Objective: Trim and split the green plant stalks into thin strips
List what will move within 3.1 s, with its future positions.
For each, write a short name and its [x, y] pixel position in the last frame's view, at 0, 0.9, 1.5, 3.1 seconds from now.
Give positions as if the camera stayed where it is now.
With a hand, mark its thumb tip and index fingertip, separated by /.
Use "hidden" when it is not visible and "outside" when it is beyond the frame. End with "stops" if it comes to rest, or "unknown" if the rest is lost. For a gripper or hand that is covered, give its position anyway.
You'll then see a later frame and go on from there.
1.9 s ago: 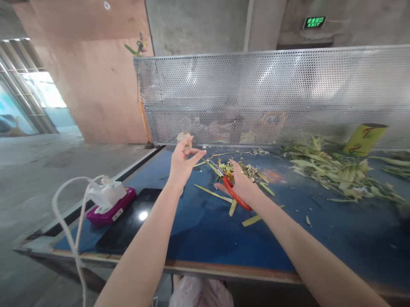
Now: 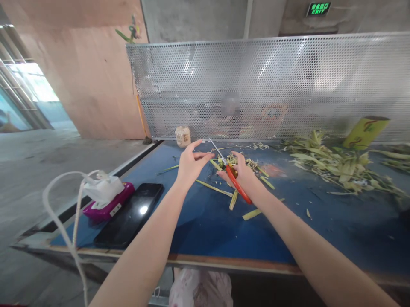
scissors with red and yellow handles: [231, 175] [232, 174] [232, 173] [245, 169]
left hand: [215, 155]/[204, 141] [219, 161]/[209, 147] [222, 166]/[207, 143] [205, 162]/[211, 160]
right hand: [219, 174]/[232, 152] [219, 173]/[231, 152] [219, 173]/[231, 153] [235, 164]/[254, 147]

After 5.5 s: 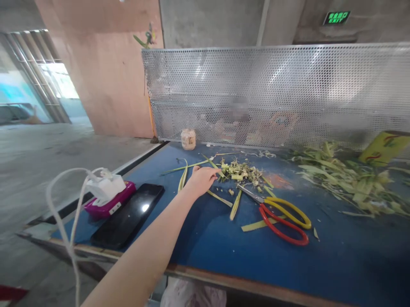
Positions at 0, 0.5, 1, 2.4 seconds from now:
left hand: [213, 176]/[221, 173] [214, 174]/[219, 164] [212, 176]/[219, 165] [199, 154]/[193, 147]

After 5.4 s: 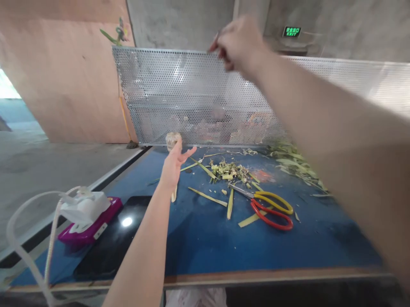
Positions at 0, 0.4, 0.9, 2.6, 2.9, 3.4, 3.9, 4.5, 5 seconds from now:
scissors with red and yellow handles: [260, 202] [260, 202] hidden hidden [260, 202] [260, 198] [285, 203] [284, 207] [279, 204]
left hand: [183, 151]/[185, 140] [202, 164]/[188, 148] [191, 153]/[182, 139] [184, 165]/[182, 159] [184, 166]/[181, 160] [186, 166]/[182, 160] [187, 167]/[185, 162] [187, 167]/[185, 163] [191, 168]/[189, 165]
right hand: [214, 59]/[209, 63] [197, 106]/[192, 114] [191, 172]/[186, 171] unknown

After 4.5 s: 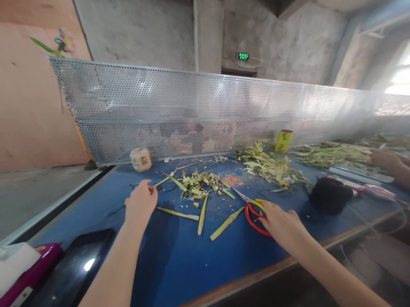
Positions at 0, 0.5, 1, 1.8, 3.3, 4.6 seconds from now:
broad pale green leaf: hidden hidden [252, 164] [252, 165] [242, 166] [239, 161]
left hand: [153, 187]/[151, 182] [158, 187]/[156, 184] [163, 186]/[159, 186] [163, 186]/[158, 183] [166, 185]/[161, 181] [166, 185]/[161, 182]
right hand: [264, 216]/[264, 212] [257, 208]/[260, 214] [251, 160]/[252, 159] [252, 164]/[253, 160] [245, 169]/[246, 166] [244, 165]/[243, 156]

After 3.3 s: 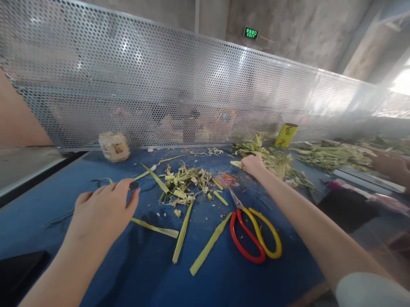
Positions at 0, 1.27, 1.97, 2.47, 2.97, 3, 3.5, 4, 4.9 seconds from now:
left hand: [134, 189]/[129, 182] [134, 189]/[130, 183] [137, 192]/[134, 186] [138, 193]/[137, 190] [135, 195]/[137, 186] [134, 195]/[136, 186] [129, 196]/[131, 182] [37, 189]/[53, 170] [113, 206]/[112, 194]
right hand: [242, 167]/[243, 163] [241, 162]/[240, 151] [255, 150]/[253, 149] unknown

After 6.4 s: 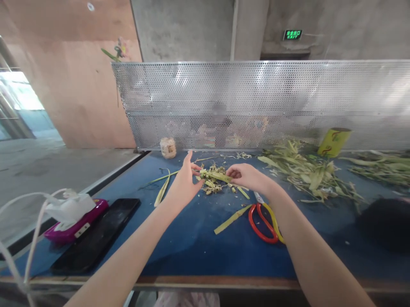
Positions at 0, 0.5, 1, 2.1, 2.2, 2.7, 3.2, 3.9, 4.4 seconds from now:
thin tapered green stalk strip: [215, 177] [229, 170] [227, 171] [223, 204] stops
pale green stalk strip: [215, 174] [230, 170] [228, 169] [214, 189] [215, 189] [216, 204] [218, 202] [217, 198] [215, 196]
flat yellow-green stalk strip: [232, 219] [234, 214] [233, 212] [218, 201] [216, 201] [214, 200] [213, 200] [219, 200] [217, 199]
left hand: [207, 181]/[193, 153] [220, 226]/[219, 186] [218, 224]/[211, 184] [200, 199]/[199, 176] [199, 199]/[200, 178] [198, 205]/[197, 182] [212, 206]/[203, 180] [203, 195]/[200, 179] [202, 192]/[199, 178]
right hand: [232, 180]/[227, 178] [242, 174]/[237, 174] [239, 175]/[232, 173] [219, 193]/[219, 197] [219, 192]/[219, 195] [243, 181]/[245, 184] [237, 189]/[240, 186] [247, 182]/[245, 178] [246, 186]/[241, 183]

